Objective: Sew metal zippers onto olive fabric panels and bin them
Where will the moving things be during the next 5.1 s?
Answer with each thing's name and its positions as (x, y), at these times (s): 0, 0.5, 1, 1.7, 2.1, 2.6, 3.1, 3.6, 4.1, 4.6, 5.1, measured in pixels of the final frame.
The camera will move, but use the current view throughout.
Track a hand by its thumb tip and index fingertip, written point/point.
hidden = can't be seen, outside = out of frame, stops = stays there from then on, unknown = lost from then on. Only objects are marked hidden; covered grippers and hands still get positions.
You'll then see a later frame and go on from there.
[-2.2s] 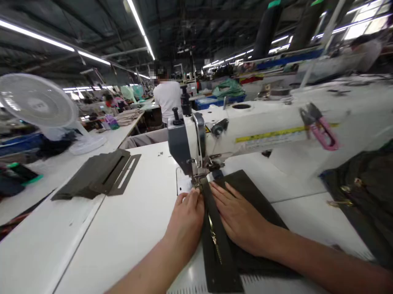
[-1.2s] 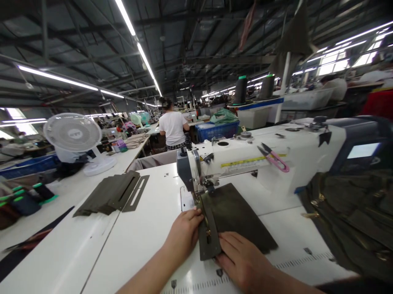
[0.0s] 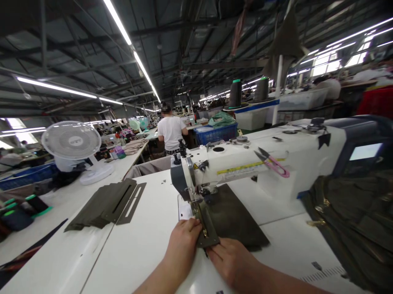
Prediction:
olive fabric panel with metal zipper: (225, 218) (221, 209) (220, 207) (216, 207) (218, 210) (219, 206) (219, 206) (219, 206) (220, 208) (220, 203) (216, 199)
left hand: (195, 232)/(204, 229) (193, 221)/(200, 220) (194, 224)/(201, 226) (191, 231)/(197, 226) (202, 241)/(205, 230) (202, 233)/(204, 238) (202, 235)/(203, 238) (202, 240)/(206, 239) (201, 237)/(205, 233) (199, 228)/(205, 226) (197, 217)/(199, 219)
right hand: (212, 255)/(207, 258) (206, 235)/(202, 238) (202, 229)/(204, 218) (213, 214)/(207, 214) (204, 214)/(203, 215) (210, 210)/(206, 213) (209, 206)/(207, 208) (208, 205)/(208, 207) (216, 229)/(206, 229) (212, 220)/(204, 223) (209, 209)/(208, 218)

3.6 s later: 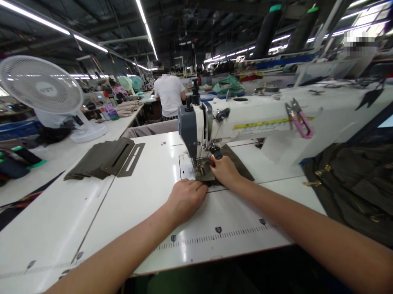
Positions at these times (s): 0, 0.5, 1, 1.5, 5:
olive fabric panel with metal zipper: (221, 165) (222, 166) (224, 162) (219, 159) (227, 187)
left hand: (203, 191)/(205, 191) (202, 189)/(206, 186) (201, 181)/(206, 180) (198, 173)/(199, 176) (195, 176)/(198, 173)
right hand: (209, 164)/(208, 167) (216, 183)/(206, 183) (213, 177)/(205, 178) (211, 167)/(207, 175) unknown

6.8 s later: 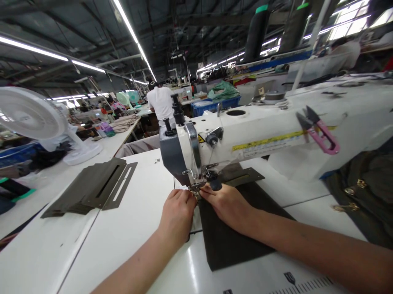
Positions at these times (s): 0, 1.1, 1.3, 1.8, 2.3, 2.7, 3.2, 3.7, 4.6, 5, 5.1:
olive fabric panel with metal zipper: (232, 211) (223, 234) (212, 263) (213, 271) (216, 264) (224, 265) (232, 223) (235, 224) (238, 238) (238, 242) (237, 241)
left hand: (194, 200)/(195, 204) (190, 238)/(201, 239) (197, 238)/(210, 234) (199, 233)/(211, 228) (208, 228)/(207, 220) (204, 222)/(208, 216) (194, 203)/(193, 206) (191, 229)/(198, 229) (196, 236)/(204, 220) (194, 234)/(205, 212) (194, 233)/(204, 210)
right hand: (207, 197)/(200, 198) (257, 259)/(242, 251) (240, 275)/outside (239, 263)/(245, 273) (236, 232)/(249, 256) (240, 222)/(253, 248) (202, 268)/(204, 239) (220, 195)/(216, 190) (233, 178)/(233, 174) (216, 203)/(215, 199) (207, 217)/(205, 209)

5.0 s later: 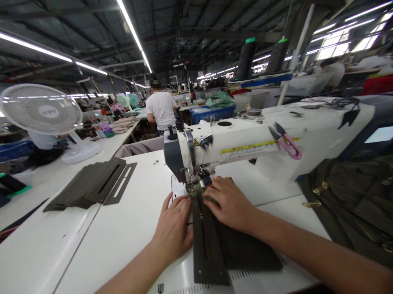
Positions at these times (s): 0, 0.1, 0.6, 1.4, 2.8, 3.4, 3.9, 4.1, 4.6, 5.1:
olive fabric panel with metal zipper: (225, 230) (224, 230) (226, 229) (225, 232) (226, 229) (223, 220) (221, 221) (223, 218) (218, 207) (214, 199)
left hand: (189, 224)/(198, 206) (189, 223)/(198, 205) (191, 223)/(199, 214) (188, 224)/(197, 215) (190, 222)/(201, 210) (190, 223)/(201, 214) (192, 230)/(201, 220) (195, 228)/(203, 222) (191, 215)/(200, 211) (191, 206)/(196, 205)
right hand: (208, 199)/(207, 196) (200, 210)/(199, 204) (222, 190)/(224, 189) (212, 192)/(207, 191) (201, 209)/(196, 195) (201, 206)/(200, 206) (216, 261)/(200, 236) (215, 255)/(198, 239) (209, 238)/(195, 225) (204, 231)/(194, 217)

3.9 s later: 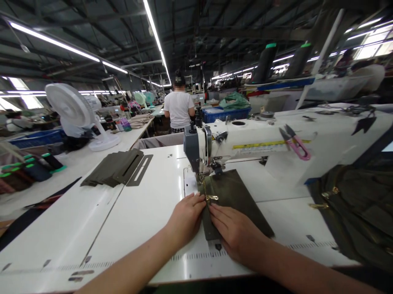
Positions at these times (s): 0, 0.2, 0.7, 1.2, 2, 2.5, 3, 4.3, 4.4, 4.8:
olive fabric panel with metal zipper: (228, 206) (230, 204) (226, 195) (223, 188) (223, 188) (225, 187) (224, 183) (223, 179) (222, 179) (222, 176)
left hand: (201, 210)/(210, 204) (205, 209)/(212, 206) (202, 199)/(209, 197) (202, 192)/(206, 192) (197, 197)/(205, 192) (199, 196)/(206, 192) (197, 197)/(206, 192) (199, 192)/(204, 191) (199, 193)/(204, 193) (201, 185)/(204, 188)
right hand: (221, 235)/(209, 216) (221, 230)/(207, 218) (217, 218)/(205, 207) (213, 211)/(205, 200) (210, 187)/(207, 184) (212, 211)/(207, 191) (211, 197)/(205, 194) (211, 195)/(206, 188) (212, 195)/(207, 189) (210, 186)/(206, 186)

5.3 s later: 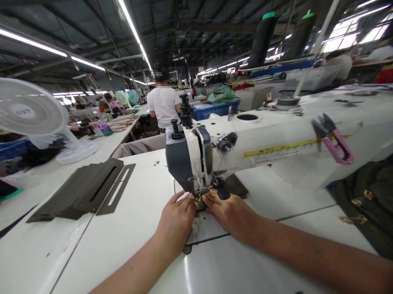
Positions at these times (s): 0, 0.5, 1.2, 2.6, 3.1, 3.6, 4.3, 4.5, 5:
olive fabric panel with metal zipper: (222, 189) (221, 191) (219, 188) (243, 235) (241, 222) (248, 228) (245, 221) (243, 219) (238, 215)
left hand: (196, 208)/(199, 209) (198, 208)/(199, 211) (196, 206)/(197, 209) (221, 277)/(223, 271) (271, 284)/(282, 252) (196, 217)/(199, 209) (199, 214)/(203, 215) (199, 211)/(201, 214) (198, 208)/(199, 212)

